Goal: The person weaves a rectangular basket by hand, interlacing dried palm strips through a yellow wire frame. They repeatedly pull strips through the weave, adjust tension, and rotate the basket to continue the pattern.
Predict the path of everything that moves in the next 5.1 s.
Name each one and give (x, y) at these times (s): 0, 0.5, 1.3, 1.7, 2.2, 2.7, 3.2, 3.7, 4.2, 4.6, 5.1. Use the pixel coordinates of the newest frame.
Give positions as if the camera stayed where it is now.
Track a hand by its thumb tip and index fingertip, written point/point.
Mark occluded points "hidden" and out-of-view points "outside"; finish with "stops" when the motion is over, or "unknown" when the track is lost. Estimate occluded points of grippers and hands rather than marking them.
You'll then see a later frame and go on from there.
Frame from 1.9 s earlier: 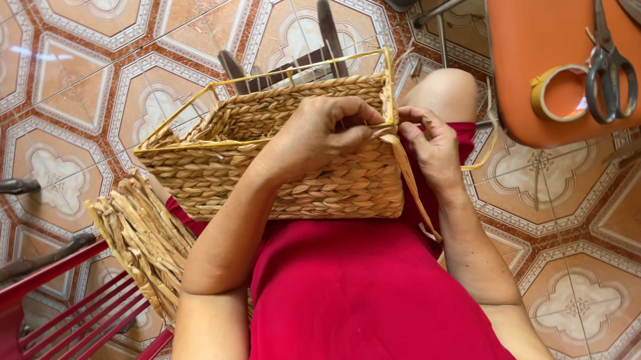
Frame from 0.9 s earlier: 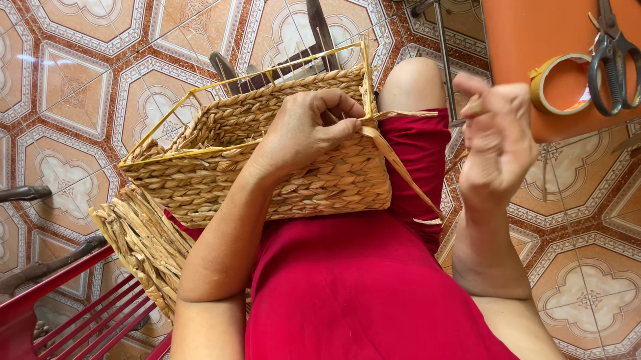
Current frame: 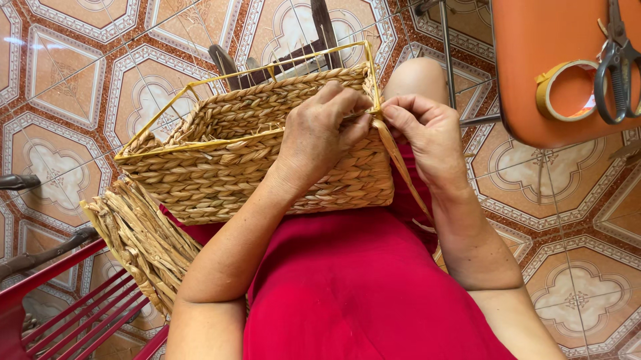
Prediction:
woven basket with yellow wire frame: (266, 145) (267, 145) (267, 144) (268, 145) (268, 145) (267, 145) (255, 165) (294, 167) (259, 210) (265, 202) (257, 209)
tan dried palm strip: (404, 172) (405, 169) (404, 169) (380, 130) (409, 168) (393, 160) (364, 146) (302, 251) (283, 270) (278, 274) (279, 275)
pale dried palm strip: (379, 110) (380, 107) (378, 113) (384, 114) (404, 113) (491, 86) (322, 40) (304, 148) (324, 286) (311, 249) (311, 235)
left hand: (368, 116)/(363, 106) (363, 115)/(364, 105) (363, 123)/(363, 110) (369, 121)/(369, 116) (366, 118)/(375, 109) (393, 106)/(377, 115) (269, 106)/(256, 122) (183, 174)/(178, 174) (203, 202)/(188, 204) (205, 207)/(190, 208) (208, 199)/(193, 198)
right hand: (388, 110)/(385, 109) (387, 106)/(387, 102) (386, 112)/(384, 108) (380, 123)/(387, 117) (400, 132)/(407, 126) (396, 87)/(393, 82) (485, 68)/(479, 49) (429, 174)/(413, 102) (348, 226)/(343, 211) (225, 197)/(210, 179) (236, 238)/(212, 231)

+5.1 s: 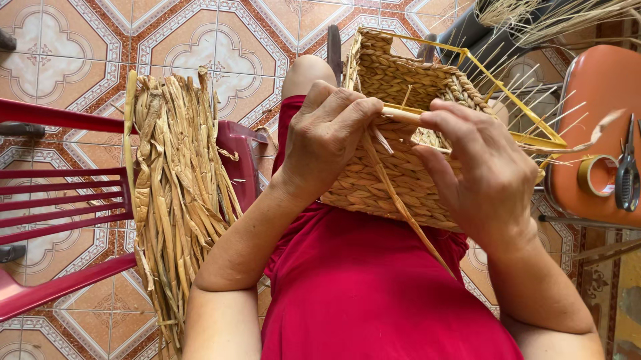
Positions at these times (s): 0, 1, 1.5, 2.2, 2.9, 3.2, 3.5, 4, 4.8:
tan dried palm strip: (401, 205) (369, 139) (430, 190) (508, 143) (530, 175) (528, 163) (515, 161) (536, 159) (606, 180)
pale dried palm strip: (521, 148) (480, 159) (440, 153) (448, 171) (394, 160) (407, 157) (414, 164) (411, 146) (506, 179)
left hand: (370, 115)/(377, 102) (373, 114)/(373, 100) (383, 128)/(383, 116) (396, 124)/(394, 120) (384, 146)/(379, 131) (377, 130)/(370, 106) (396, 133)/(395, 121) (407, 140)/(407, 129) (381, 160)/(393, 153)
right hand: (415, 143)/(427, 119) (382, 160)/(381, 142) (437, 122)/(430, 99) (478, 139)/(494, 113) (406, 153)/(404, 151) (419, 167)/(427, 150) (427, 179)/(431, 164) (420, 136)/(421, 131) (478, 162)/(488, 143)

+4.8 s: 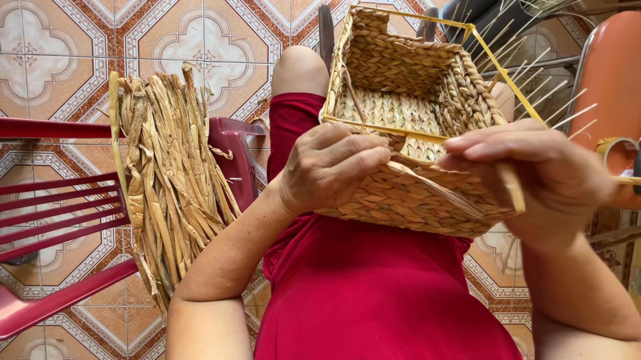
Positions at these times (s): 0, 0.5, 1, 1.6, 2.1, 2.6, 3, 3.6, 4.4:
tan dried palm strip: (623, 180) (555, 176) (484, 167) (475, 168) (473, 163) (461, 160) (481, 156) (433, 142) (431, 151)
pale dried palm strip: (509, 182) (409, 161) (441, 149) (437, 131) (388, 136) (405, 93) (394, 130) (413, 138) (411, 147)
left hand: (373, 159)/(385, 152) (376, 170)/(385, 156) (370, 166)/(380, 148) (368, 166)/(375, 145) (364, 167)/(365, 157) (366, 164)/(361, 154) (382, 133)/(378, 115) (425, 121)/(415, 118) (404, 124)/(381, 114)
right hand: (478, 163)/(488, 141) (398, 144)/(391, 135) (400, 124)/(378, 114) (390, 125)/(381, 122) (390, 90)/(398, 85) (430, 46)/(445, 56) (413, 114)/(407, 103) (455, 155)/(447, 124) (456, 159)/(457, 150)

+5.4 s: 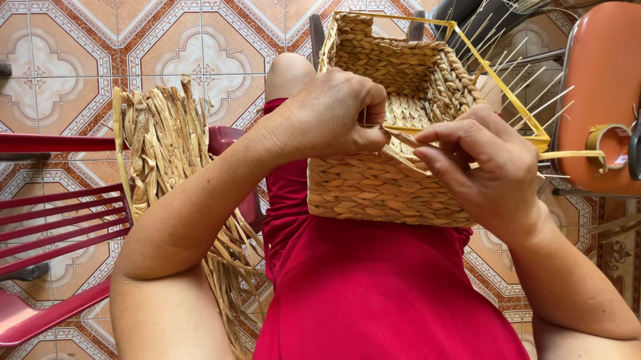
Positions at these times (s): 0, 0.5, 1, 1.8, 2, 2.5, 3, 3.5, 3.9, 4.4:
tan dried palm strip: (546, 156) (529, 156) (527, 159) (526, 152) (535, 159) (553, 155) (544, 154) (544, 163) (547, 164) (542, 147)
pale dried palm strip: (401, 140) (389, 150) (379, 129) (395, 134) (388, 142) (351, 86) hidden hidden hidden hidden
left hand: (374, 136)/(364, 126) (373, 135)/(366, 129) (361, 115)/(380, 123) (376, 114)/(385, 111) (379, 124)/(386, 122) (327, 43)/(321, 28) unknown
right hand: (424, 147)/(430, 135) (409, 157)/(391, 136) (402, 161)/(390, 129) (386, 121)/(400, 125) (393, 136)/(400, 116) (411, 147)/(403, 129) (400, 157)/(420, 141) (408, 122)/(417, 111) (390, 110)/(385, 100) (373, 93)/(342, 40)

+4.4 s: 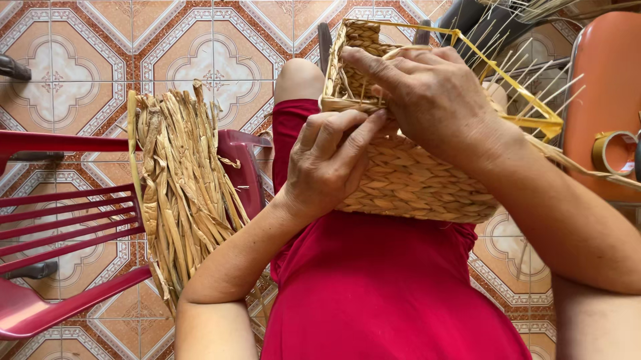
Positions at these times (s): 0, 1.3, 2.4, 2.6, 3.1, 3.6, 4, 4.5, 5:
tan dried palm strip: (546, 150) hidden (299, 103) (300, 103) (303, 103) (303, 94) (297, 94) (300, 78) (323, 61)
left hand: (365, 141)/(381, 114) (360, 144)/(382, 120) (372, 156)/(384, 142) (371, 157)/(382, 142) (377, 143)/(377, 136) (379, 140)/(367, 133) (382, 143)/(369, 135) (383, 141)/(375, 126) (392, 139)/(374, 113)

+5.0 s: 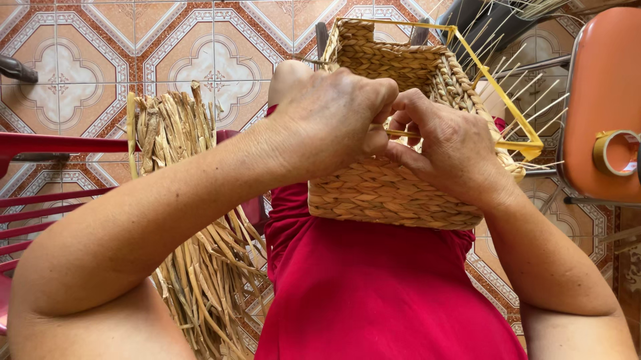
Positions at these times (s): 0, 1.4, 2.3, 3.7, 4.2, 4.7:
tan dried palm strip: (316, 63) (359, 236) hidden (380, 153) (356, 124) (331, 96)
left hand: (386, 142)/(368, 115) (277, 351)/(300, 320) (361, 134)/(357, 124) (361, 118)/(376, 120) unknown
right hand: (385, 145)/(395, 114) (366, 170)/(353, 148) unknown

